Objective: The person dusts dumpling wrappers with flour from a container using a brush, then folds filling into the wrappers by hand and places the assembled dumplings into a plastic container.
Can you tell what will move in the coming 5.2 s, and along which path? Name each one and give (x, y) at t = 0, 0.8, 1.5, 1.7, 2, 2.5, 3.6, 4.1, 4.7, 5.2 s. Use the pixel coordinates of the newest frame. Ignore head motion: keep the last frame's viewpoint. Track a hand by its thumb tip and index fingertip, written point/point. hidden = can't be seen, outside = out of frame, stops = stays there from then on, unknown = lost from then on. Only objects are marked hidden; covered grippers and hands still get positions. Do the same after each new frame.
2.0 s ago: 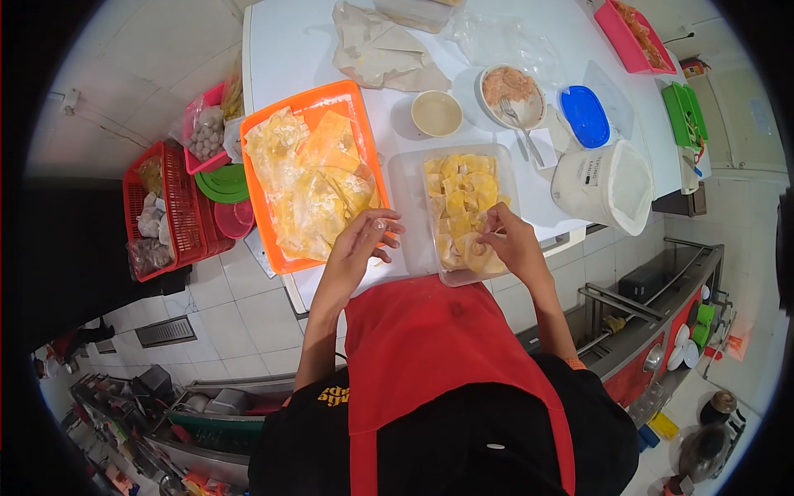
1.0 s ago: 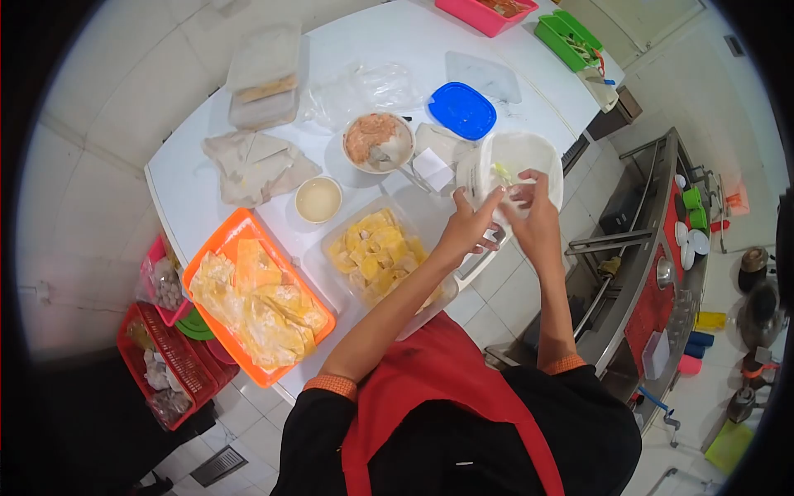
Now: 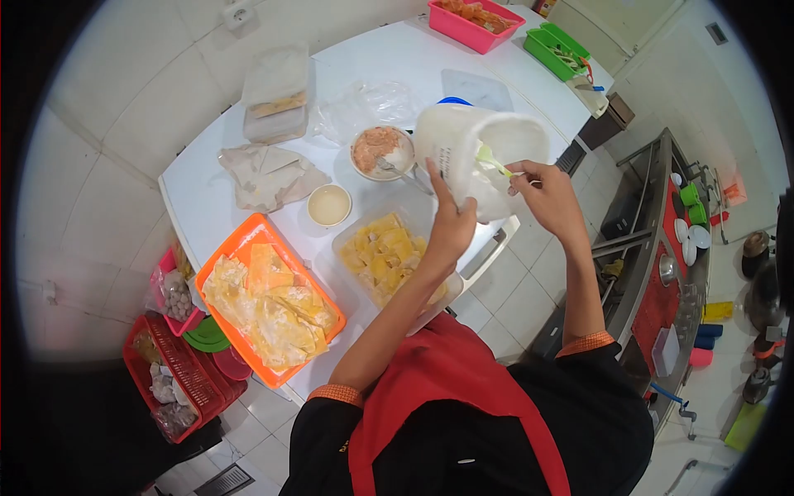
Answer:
white plastic flour tub: (481, 159) (292, 166) (374, 187) (333, 184) (297, 189) (305, 182) (500, 182) (486, 174) stops
light green plastic spoon: (494, 162) (403, 230) (405, 197) (418, 213) (438, 280) (391, 239) hidden hidden hidden hidden
yellow dumpling wrapper: (267, 267) (267, 267) (267, 267) (267, 267) (267, 267) (267, 267) (267, 267) (260, 258) (328, 251) (324, 253)
left hand: (470, 198)/(428, 158) (303, 213)/(250, 201) (387, 251)/(320, 211) (341, 237)/(283, 213) (308, 237)/(255, 223) (311, 233)/(263, 218) (498, 193)/(465, 186) (269, 260)/(254, 256) (308, 241)/(289, 225) (316, 247)/(318, 238)
right hand: (520, 177)/(512, 167) (422, 233)/(416, 224) (419, 200)/(415, 186) (456, 224)/(439, 214) (459, 281)/(454, 272) (416, 239)/(412, 233) (518, 218)/(513, 182) (498, 181)/(506, 142) (322, 229)/(319, 197) (322, 218)/(311, 207)

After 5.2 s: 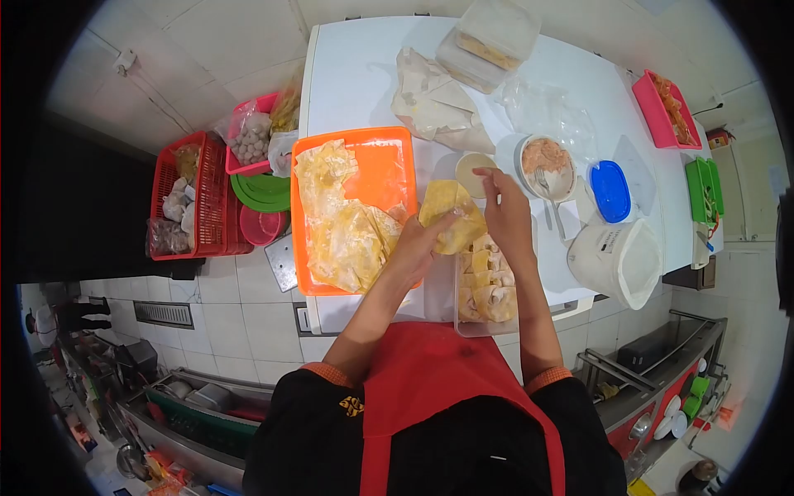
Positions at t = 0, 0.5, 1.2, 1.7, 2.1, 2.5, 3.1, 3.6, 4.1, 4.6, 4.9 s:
yellow dumpling wrapper: (450, 216) (449, 207) (453, 220) (443, 223) (438, 229) (442, 233) (470, 243) (511, 263) (493, 243) (511, 247) (511, 247)
left hand: (453, 208)/(453, 198) (457, 194)/(456, 192) (451, 196)/(458, 191) (453, 216)/(448, 207) (452, 231)/(440, 216) (461, 241)/(452, 222) (480, 250)/(473, 232) (496, 279)/(500, 266) (381, 235)/(393, 231) (320, 180)/(328, 170) (315, 180)/(324, 171)
right hand: (475, 188)/(472, 169) (505, 199)/(469, 180) (480, 205)/(485, 183) (474, 218)/(479, 216) (457, 234)/(469, 194) (461, 225)/(479, 207) (487, 235)/(506, 212) (525, 252)/(539, 235) (509, 242)/(514, 224) (535, 244)/(544, 226) (511, 250)/(515, 230)

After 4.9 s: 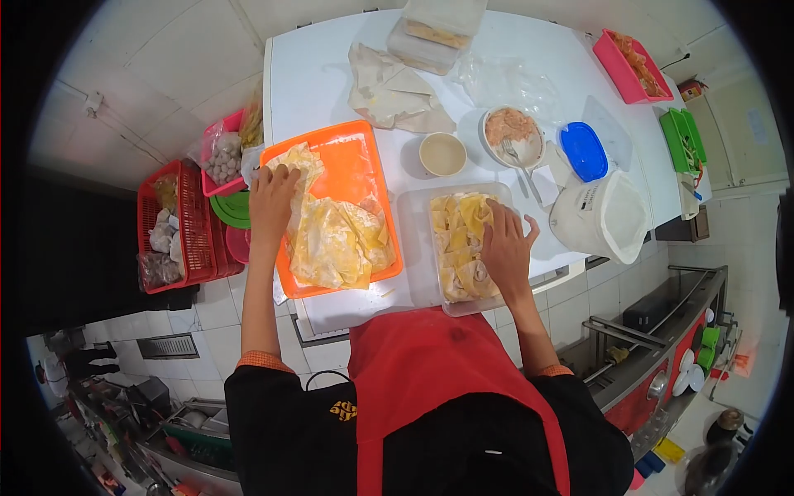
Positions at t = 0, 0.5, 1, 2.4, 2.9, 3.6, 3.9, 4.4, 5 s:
yellow dumpling wrapper: (290, 198) (377, 217) (379, 207) (412, 171) (424, 175) (432, 210) (431, 213) (438, 208) (465, 231)
left hand: (285, 186)/(292, 176) (359, 215)/(365, 199) (364, 194)/(394, 165) (424, 156)/(426, 156) (431, 166)/(434, 161) (442, 210)/(430, 195) (435, 187)/(437, 195) (455, 225)/(440, 194) (452, 260)/(441, 227)
right hand: (487, 223)/(487, 202) (394, 218)/(398, 172) (401, 179)/(406, 148) (450, 169)/(452, 140) (457, 168)/(470, 147) (446, 203)/(457, 166) (442, 203)/(459, 179) (456, 201)/(472, 181) (480, 218)/(497, 203)

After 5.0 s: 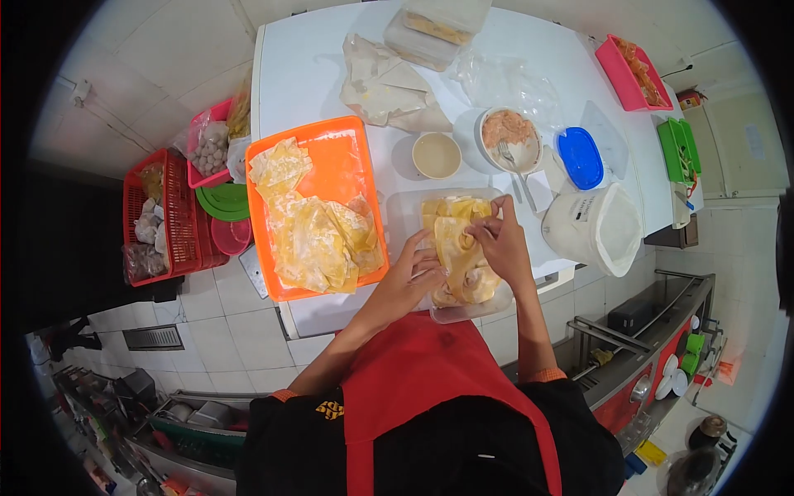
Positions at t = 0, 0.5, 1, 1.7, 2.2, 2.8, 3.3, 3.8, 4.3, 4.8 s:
yellow dumpling wrapper: (457, 238) (444, 218) stops
yellow dumpling wrapper: hidden (329, 244) (325, 233) (363, 209) (409, 212) (413, 214) (405, 198) stops
left hand: (442, 269)/(432, 232) (448, 249)/(452, 227) (361, 241)/(358, 228) (361, 238)/(357, 224) (404, 211)/(413, 196) (399, 198)/(413, 193) (408, 184)/(405, 176) (415, 179)/(416, 174) (418, 186)/(416, 181) (422, 184)/(419, 180)
right hand: (472, 224)/(491, 210) (473, 202)/(484, 189) (476, 216)/(492, 195) (397, 219)/(405, 184) (425, 195)/(436, 140) (419, 200)/(422, 144) (467, 181)/(446, 163) (468, 182)/(442, 165) (467, 181)/(443, 166) (461, 184)/(422, 174)

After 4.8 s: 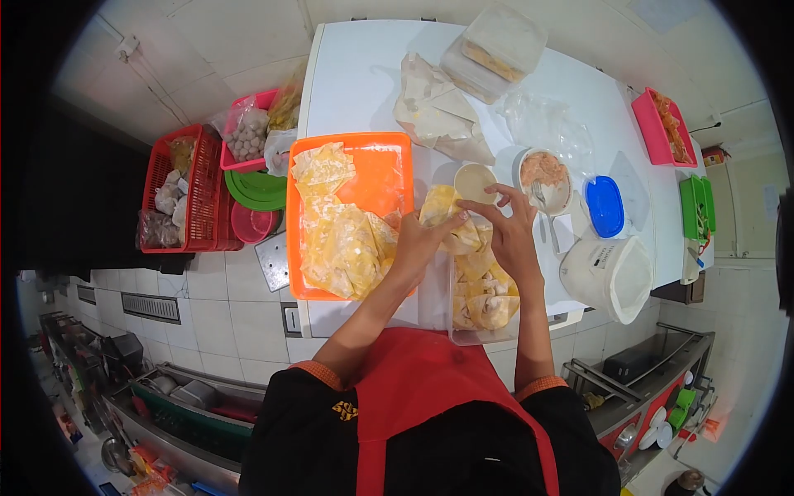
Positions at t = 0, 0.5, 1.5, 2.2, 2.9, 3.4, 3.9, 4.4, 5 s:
yellow dumpling wrapper: (448, 219) (450, 222) (454, 237) (455, 229) (456, 236) (472, 246) (507, 270) stops
left hand: (464, 212)/(460, 207) (457, 207)/(461, 202) (462, 224)/(451, 209) (457, 255)/(454, 213) (461, 247)/(456, 222) (479, 264)/(473, 234) (504, 302)/(504, 277) (489, 302)/(491, 288) (375, 253)/(364, 230)
right hand: (497, 218)/(465, 203) (476, 218)/(489, 187) (468, 227)/(495, 178) (472, 223)/(488, 211) (472, 226)/(493, 221) (484, 236)/(507, 219) (518, 272)/(537, 255) (510, 258)/(523, 241) (514, 251)/(530, 237)

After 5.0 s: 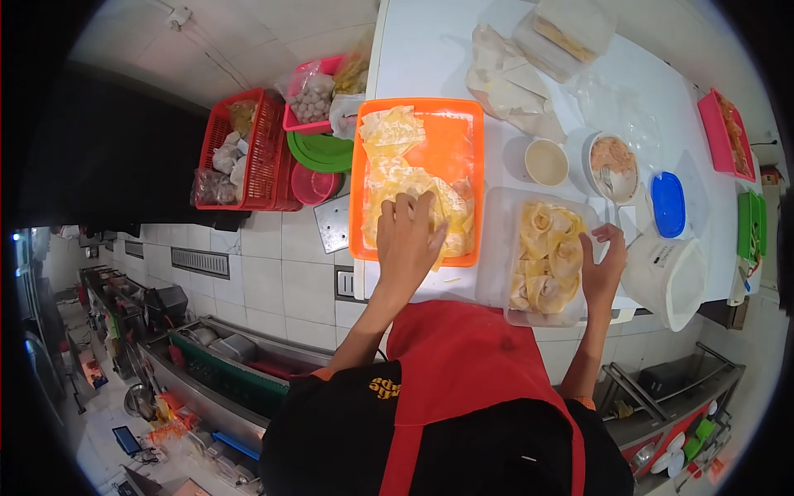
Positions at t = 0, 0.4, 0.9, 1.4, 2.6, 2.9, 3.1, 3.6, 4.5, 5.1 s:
yellow dumpling wrapper: (409, 198) (423, 194) (506, 205) (518, 202) (525, 208) (528, 214) (531, 222) (525, 228) (533, 244) (537, 254)
left hand: (441, 218)/(432, 194) (429, 195)/(424, 191) (480, 208)/(468, 177) (528, 194)/(527, 190) (530, 191)/(536, 185) (540, 205)/(540, 196) (537, 212)/(532, 199) (526, 199)/(527, 196) (541, 264)/(539, 230) (475, 283)/(485, 263)
right hand: (579, 235)/(596, 223) (497, 241)/(510, 220) (523, 199)/(539, 160) (571, 197)/(555, 173) (562, 203)/(575, 179) (557, 213)/(577, 197) (552, 210)/(587, 169) (532, 216)/(551, 194) (549, 240)/(573, 229) (545, 238)/(558, 228)

